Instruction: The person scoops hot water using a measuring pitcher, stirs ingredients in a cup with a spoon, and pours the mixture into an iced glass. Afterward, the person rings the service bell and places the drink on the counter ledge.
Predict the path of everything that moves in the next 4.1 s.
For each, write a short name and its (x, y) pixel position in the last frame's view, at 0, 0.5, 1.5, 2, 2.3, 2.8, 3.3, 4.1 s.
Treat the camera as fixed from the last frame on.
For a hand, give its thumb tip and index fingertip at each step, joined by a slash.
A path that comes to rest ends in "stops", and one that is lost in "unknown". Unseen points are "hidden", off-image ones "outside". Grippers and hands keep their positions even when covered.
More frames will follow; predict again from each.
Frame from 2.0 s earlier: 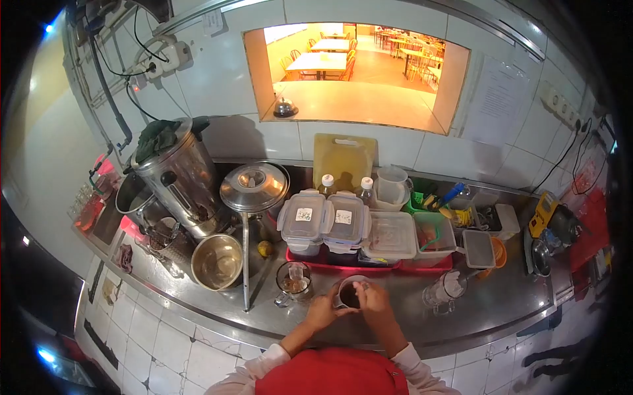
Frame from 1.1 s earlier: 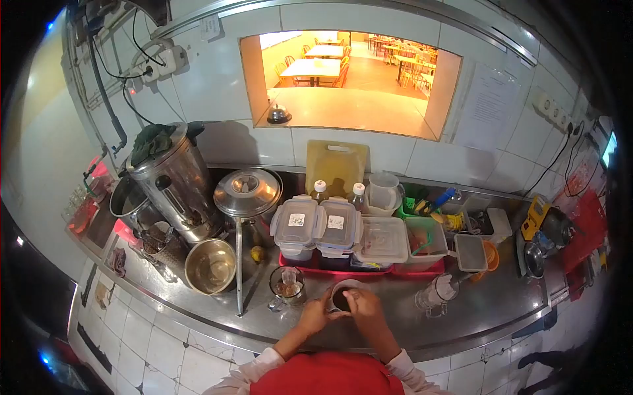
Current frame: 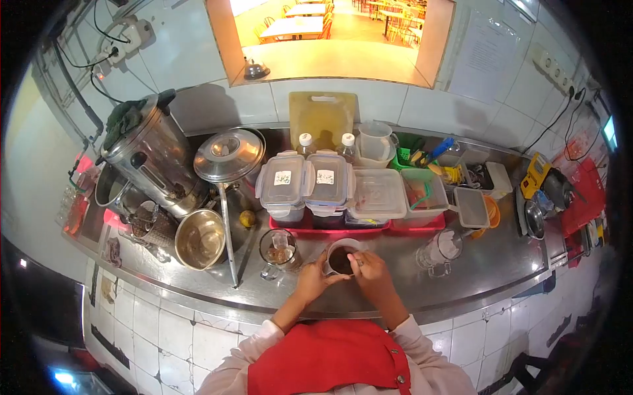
metal spoon: (352, 260) (346, 261) (343, 262) (343, 261) (341, 264) (345, 258) (342, 257) (339, 259)
right hand: (350, 264)/(350, 257) (347, 268)/(345, 260) (346, 268)/(344, 261) (341, 267)/(343, 263) (340, 269)/(342, 266) (344, 262)/(347, 260) (341, 264)/(340, 257) (338, 262)/(340, 258)

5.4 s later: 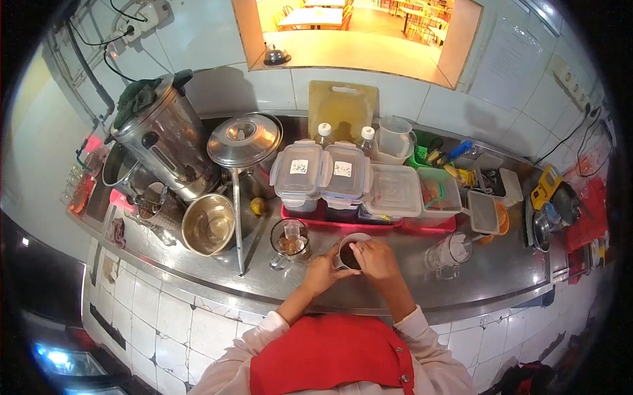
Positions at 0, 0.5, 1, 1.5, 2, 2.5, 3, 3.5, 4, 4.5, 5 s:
small plastic measuring cup with brown mixture: (353, 252) (354, 252) (354, 252) (365, 258) (371, 262) (357, 254) stops
clear plastic measuring pitcher: (394, 134) (394, 134) (394, 134) (394, 134) (394, 134) (394, 134) (394, 137) (300, 86) (100, 157) (128, 165) (106, 156)
metal spoon: (355, 248) (357, 249) (362, 253) (385, 255) (387, 268) (385, 260) (379, 252) stops
left hand: (356, 274)/(341, 240) (358, 275)/(341, 236) (357, 275)/(341, 236) (364, 280)/(352, 240) (367, 285)/(358, 243) (360, 274)/(340, 239) (336, 290)/(320, 253) (240, 315)/(247, 301) (195, 321)/(203, 317) (180, 314)/(188, 312) (181, 314)/(188, 311)
right hand: (350, 251)/(354, 250) (355, 249)/(357, 249) (360, 254)/(363, 253) (384, 256)/(388, 254) (407, 265)/(397, 269) (382, 255)/(383, 256) (403, 145)/(419, 140) (341, 93)/(339, 103) (96, 173)/(100, 171) (122, 174)/(130, 172) (106, 146)/(108, 157)

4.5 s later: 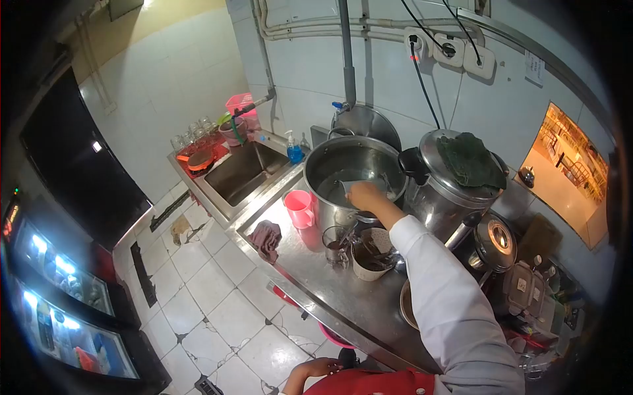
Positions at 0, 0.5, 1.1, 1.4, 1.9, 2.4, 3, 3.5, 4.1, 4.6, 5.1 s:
clear plastic measuring pitcher: (358, 191) (355, 169) (360, 179) (360, 181) (456, 247) (520, 353) (515, 354) (516, 354) (514, 355) (493, 360) (492, 360)
left hand: (340, 369)/(342, 367) (341, 370)/(345, 366) (344, 371)/(346, 367) (345, 372)/(345, 369) (381, 368)/(378, 367) (468, 359)/(469, 349) (486, 350)/(480, 352) (480, 341)/(473, 345) (481, 341)/(473, 345) (481, 340)/(476, 344) (476, 333)/(472, 344)
right hand: (347, 197)/(355, 198) (367, 160)/(361, 176) (377, 173)/(369, 191) (377, 178)/(369, 196) (480, 257)/(474, 284) (524, 364)/(516, 377) (520, 354)/(513, 368) (522, 350)/(514, 365) (519, 355)/(511, 369) (495, 371)/(490, 376) (537, 349)/(536, 351)

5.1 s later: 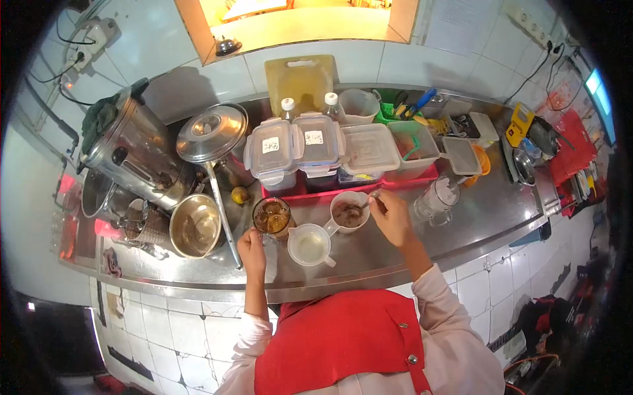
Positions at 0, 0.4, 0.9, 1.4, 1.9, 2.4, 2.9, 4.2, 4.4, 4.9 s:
metal stirring spoon: hidden hidden hidden (291, 170) (273, 204) (278, 204) (275, 203) (278, 202) (275, 203) (268, 220)
left hand: (252, 228)/(257, 243) (250, 223)/(257, 238) (248, 219)/(253, 235) (250, 214)/(257, 226) (250, 214)/(254, 231) stops
right hand: (371, 199)/(376, 201) (369, 194)/(372, 194) (394, 136)/(394, 133) (308, 169)/(310, 158) (274, 203)/(284, 201) (276, 197)/(286, 198) (276, 192)/(284, 194) (274, 196)/(283, 200) (272, 198)/(281, 200) (272, 221)/(278, 214)

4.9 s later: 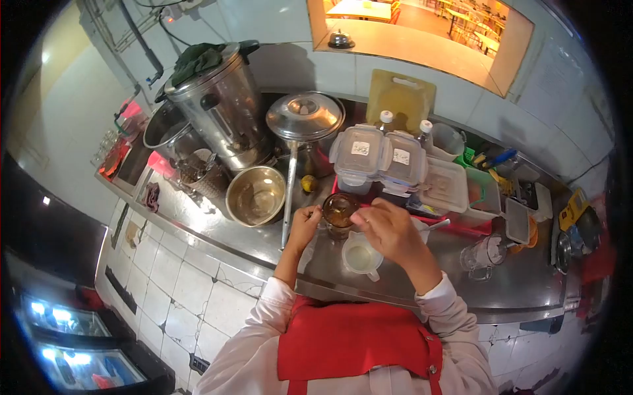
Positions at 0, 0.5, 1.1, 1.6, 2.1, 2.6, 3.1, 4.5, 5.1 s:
small plastic measuring cup with brown mixture: (419, 231) (419, 231) (419, 231) (419, 231) (419, 231) (419, 231) (419, 231) (420, 251) (419, 251)
clear plastic measuring pitcher: (361, 255) (361, 255) (361, 255) (361, 255) (366, 252) (383, 248) (394, 242) stops
metal spoon: (437, 224) (437, 224) (437, 224) (424, 235) (418, 231) (418, 233) (424, 233) (430, 248) (430, 250)
metal stirring spoon: (351, 216) (458, 193) hidden hidden hidden hidden hidden hidden hidden
left hand: (319, 207)/(315, 221) (318, 208)/(314, 222) (317, 205)/(314, 222) (321, 214)/(316, 210) (372, 270)/(343, 243) (375, 268)/(373, 237) (393, 250)/(389, 243) (415, 285)/(408, 285) (417, 280)/(406, 284)
right hand: (354, 219)/(362, 214) (508, 207)/(495, 204) (474, 219)/(483, 221) (424, 235)/(422, 236) (417, 231)/(417, 232) (416, 233)/(417, 234) (423, 229)/(424, 231) (431, 242)/(435, 245) (426, 250)/(426, 246)

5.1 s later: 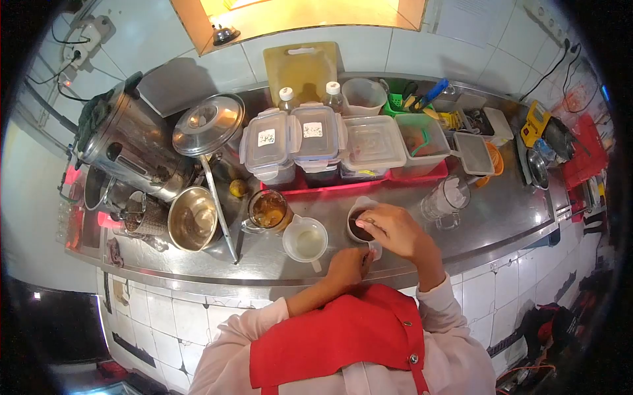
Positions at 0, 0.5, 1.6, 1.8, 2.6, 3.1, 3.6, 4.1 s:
metal spoon: (368, 223) (369, 212) (380, 209) (373, 207) (377, 225) (380, 224) (378, 224) (370, 222)
right hand: (363, 224)/(363, 219) (364, 215)/(363, 211) (386, 189)/(391, 197) (371, 204)/(379, 205) (374, 222)/(377, 225) (378, 221)/(383, 223) (373, 223)/(377, 223) (367, 223)/(372, 225)

